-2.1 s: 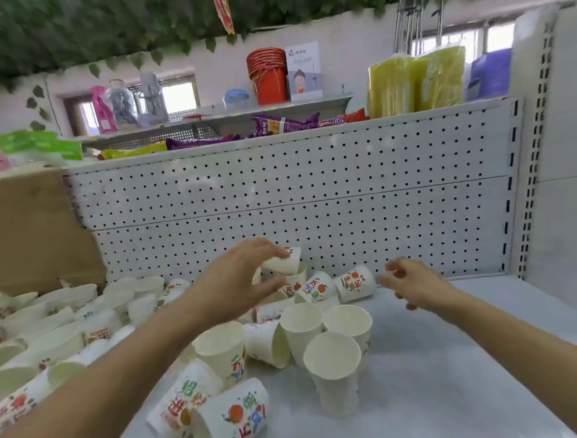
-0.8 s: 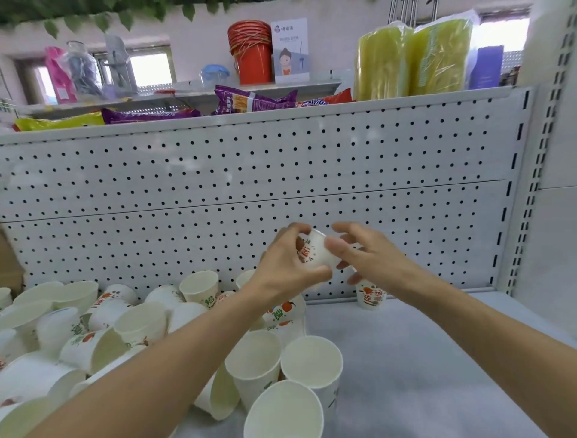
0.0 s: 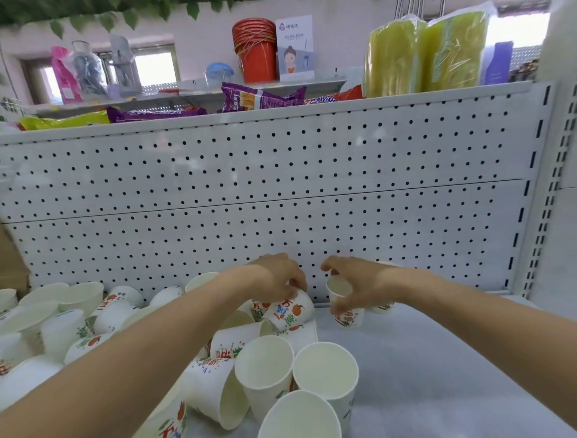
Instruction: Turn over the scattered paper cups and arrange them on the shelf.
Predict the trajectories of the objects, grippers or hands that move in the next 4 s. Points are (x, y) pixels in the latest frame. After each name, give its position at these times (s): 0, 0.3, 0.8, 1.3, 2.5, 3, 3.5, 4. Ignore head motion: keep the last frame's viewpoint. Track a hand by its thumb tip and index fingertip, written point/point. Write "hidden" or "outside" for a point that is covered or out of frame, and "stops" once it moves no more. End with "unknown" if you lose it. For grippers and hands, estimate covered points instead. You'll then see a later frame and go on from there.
white printed paper cup: (291, 310) (301, 295) (306, 294) (303, 294) (305, 285) stops
white printed paper cup: (260, 309) (260, 309) (260, 309) (261, 296) hidden hidden (266, 290) (266, 290)
white printed paper cup: (301, 335) (301, 335) (301, 335) (301, 335) (379, 307) (398, 315) (399, 306) (399, 306)
white printed paper cup: (238, 341) (238, 341) (238, 341) (238, 341) (330, 314) (355, 321) (354, 316) (354, 316)
white printed paper cup: (265, 373) (265, 373) (265, 373) (265, 373) (265, 373) (265, 373) (266, 383) (299, 347)
white printed paper cup: (326, 378) (326, 378) (326, 378) (326, 378) (326, 378) (326, 378) (329, 380) (434, 390)
left hand: (296, 290)/(306, 289) (303, 273)/(307, 276) (296, 280)/(296, 285) (261, 291)/(270, 277) (313, 303)/(318, 301) (324, 305)/(342, 296) (263, 420)/(292, 351) (307, 377)/(321, 294)
right hand: (328, 311)/(320, 265) (343, 307)/(324, 266) (338, 299)/(326, 263) (301, 290)/(291, 277) (397, 295)/(388, 300) (427, 301)/(404, 294) (332, 421)/(274, 340) (428, 434)/(372, 335)

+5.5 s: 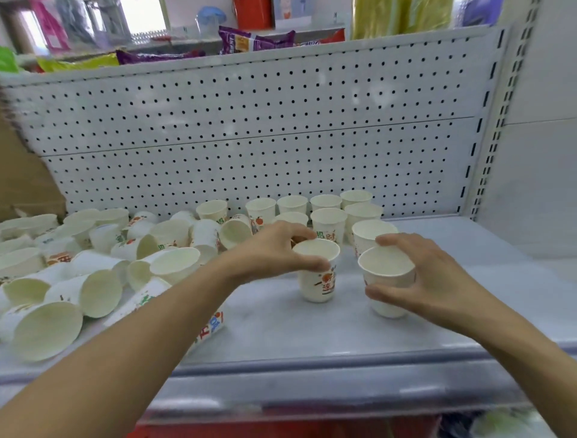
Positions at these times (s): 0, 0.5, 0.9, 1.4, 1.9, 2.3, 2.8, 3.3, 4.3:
white printed paper cup: (388, 280) (409, 276) (409, 276) (409, 276) (409, 276) (409, 276) (409, 276) (409, 276) hidden
white printed paper cup: (317, 269) (351, 271) (340, 267) (340, 267) (340, 267) (340, 267) (340, 267) hidden hidden
white printed paper cup: (140, 301) (140, 301) (140, 301) (153, 307) (245, 294) (266, 292) (290, 279) (295, 283) (295, 283)
white printed paper cup: (209, 325) (209, 325) (209, 325) (202, 324) (323, 297) (331, 285) (362, 287) (377, 293) (405, 303)
white printed paper cup: (177, 266) (177, 266) (177, 266) (177, 266) (177, 266) (177, 266) (177, 266) (177, 266) (247, 266)
white printed paper cup: hidden hidden hidden (142, 277) (142, 277) (142, 277) (142, 277) (142, 277) (190, 276)
left hand: (331, 267)/(320, 236) (368, 273)/(343, 228) (162, 308)/(154, 271) (165, 320)/(133, 277) (241, 309)/(248, 274) (279, 324)/(282, 268) (309, 297)/(288, 250) (210, 286)/(188, 238) (195, 245)/(206, 245)
right hand: (365, 290)/(373, 236) (397, 283)/(411, 228) (248, 322)/(233, 279) (173, 355)/(164, 292) (276, 312)/(298, 267) (288, 314)/(308, 262) (322, 313)/(352, 256) (250, 285)/(269, 236) (239, 252)/(245, 258)

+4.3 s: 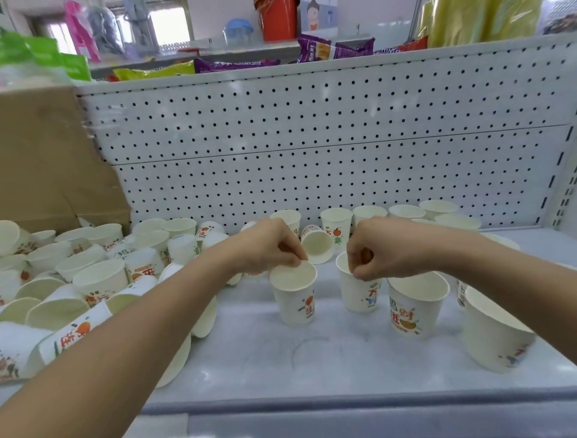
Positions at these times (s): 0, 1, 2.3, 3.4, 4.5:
white printed paper cup: (294, 292) (304, 301) (304, 301) (304, 301) (295, 304)
white printed paper cup: (316, 245) (323, 235) (300, 254) (300, 254) hidden
white printed paper cup: hidden (254, 260) (256, 259) (273, 261) (286, 248)
white printed paper cup: (290, 248) (290, 248) (269, 238) (226, 265) (259, 286)
white printed paper cup: (286, 221) (286, 221) (301, 222) (272, 228) (272, 228)
left hand: (297, 259)/(307, 259) (290, 236)/(287, 226) (257, 228)/(255, 227) (222, 252)/(244, 251) (228, 262)/(234, 249)
right hand: (357, 267)/(364, 274) (320, 211)/(329, 212) (310, 222)/(308, 220) (270, 251)/(275, 252) (253, 288)/(258, 269)

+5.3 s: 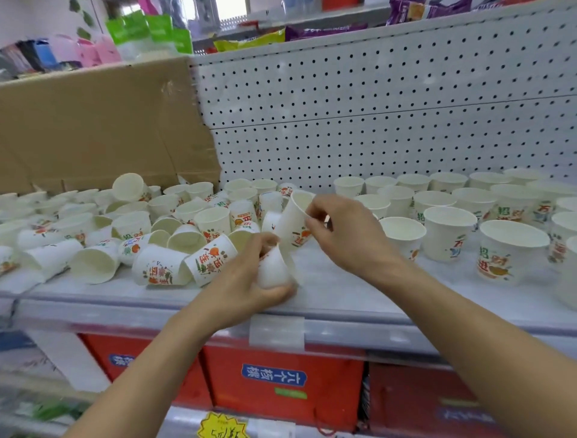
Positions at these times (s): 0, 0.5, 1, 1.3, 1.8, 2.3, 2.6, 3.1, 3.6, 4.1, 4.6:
white printed paper cup: (297, 219) (459, 273) (445, 270) (445, 270) (445, 270) (445, 270) (445, 270) hidden hidden hidden hidden
white printed paper cup: (275, 267) (378, 267) (392, 268) stops
white printed paper cup: (211, 259) (211, 259) (211, 259) (220, 254) (216, 256) (255, 262) (252, 270) (258, 272) stops
white printed paper cup: (242, 240) (242, 240) (242, 240) (242, 240) (242, 247) (301, 265) (301, 271) (313, 273) stops
white printed paper cup: hidden (284, 230) (284, 230) (284, 230) (284, 230) (284, 230) (284, 230) (283, 228) (287, 216) (300, 230) (300, 230)
white printed paper cup: hidden hidden hidden hidden (225, 214) (225, 214) (225, 214) (242, 222) (240, 199) (265, 169) (329, 202)
left hand: (294, 288)/(283, 240) (406, 291)/(375, 238) (323, 282)/(294, 233) (241, 262)/(209, 213) (227, 267)/(218, 223) (262, 279)/(248, 245) (255, 285)/(246, 237) (245, 203)/(231, 185) (239, 191)/(237, 176) (257, 186)/(243, 171) (270, 220)/(288, 193)
right hand: (309, 217)/(310, 223) (478, 268)/(478, 269) (397, 254)/(393, 235) (273, 251)/(245, 214) (247, 261)/(230, 227) (277, 275)/(295, 227) (266, 280)/(278, 224) (271, 245)/(269, 205) (279, 222)/(273, 195) (257, 169)/(261, 166) (316, 217)/(313, 190)

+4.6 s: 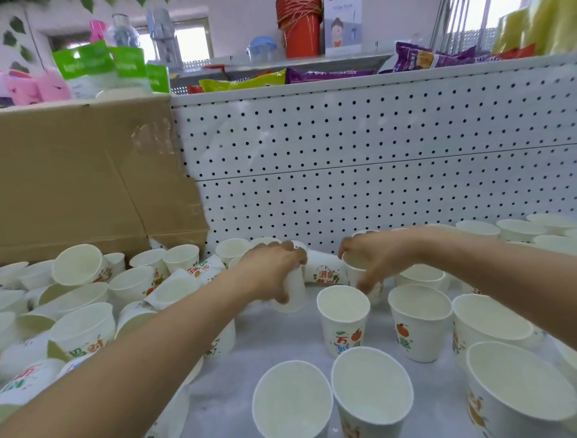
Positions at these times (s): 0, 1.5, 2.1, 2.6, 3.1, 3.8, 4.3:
white printed paper cup: (362, 270) (382, 294) (382, 294) (382, 294) (382, 294) (382, 294) hidden
white printed paper cup: (289, 284) (282, 239) (335, 258) (326, 268) (326, 268) (326, 268) hidden
white printed paper cup: (325, 268) (342, 235) (371, 248) (368, 258) (368, 258) (368, 258) hidden
white printed paper cup: (292, 260) (292, 260) (292, 260) (292, 260) (288, 268) (281, 255) (281, 255)
white printed paper cup: (248, 276) (248, 276) (248, 276) (248, 276) (252, 283) (249, 292) (259, 286)
left hand: (286, 296)/(304, 258) (299, 245)/(283, 219) (347, 275)/(327, 238) (273, 234)/(269, 213) (269, 247)/(267, 254) (270, 223)/(274, 222) (237, 255)/(241, 252)
right hand: (356, 294)/(339, 255) (331, 237)/(330, 211) (358, 264)/(371, 237) (333, 239)/(340, 226) (293, 250)/(299, 247) (303, 234)/(307, 240) (268, 282)/(269, 282)

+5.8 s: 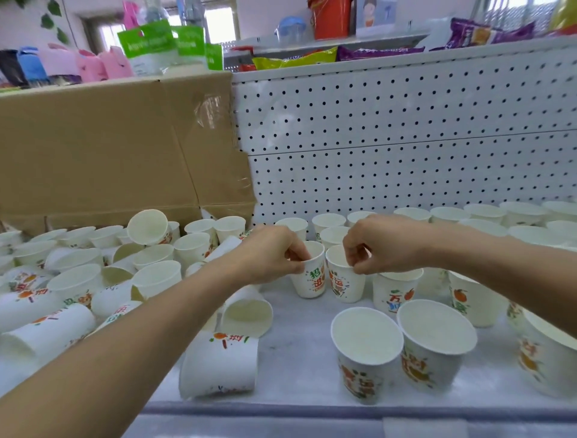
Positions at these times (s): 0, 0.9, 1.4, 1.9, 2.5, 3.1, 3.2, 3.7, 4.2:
white printed paper cup: (219, 364) (238, 336) (283, 320) (298, 329) hidden hidden hidden hidden hidden
white printed paper cup: (246, 312) (245, 304) (331, 290) (350, 290) hidden hidden hidden hidden hidden
white printed paper cup: hidden (166, 328) (166, 328) (166, 328) (163, 327) (220, 342) (227, 343) (244, 344) (244, 344)
white printed paper cup: hidden (111, 344) (111, 344) (111, 344) (107, 343) (167, 344) (179, 350) (180, 355) (180, 355)
left hand: (305, 265)/(311, 258) (205, 351)/(188, 367) (275, 321)/(283, 314) (278, 336)/(287, 298) (105, 333)/(113, 321) (164, 305)/(172, 308) (176, 310)/(183, 314) (196, 265)/(192, 266) (209, 249)/(201, 250)
right hand: (355, 266)/(355, 266) (243, 292)/(236, 281) (347, 262)/(347, 270) (335, 259)/(348, 259) (175, 297)/(199, 299) (208, 336)/(213, 339) (207, 345)/(218, 345) (229, 261)/(230, 254) (244, 258)/(247, 252)

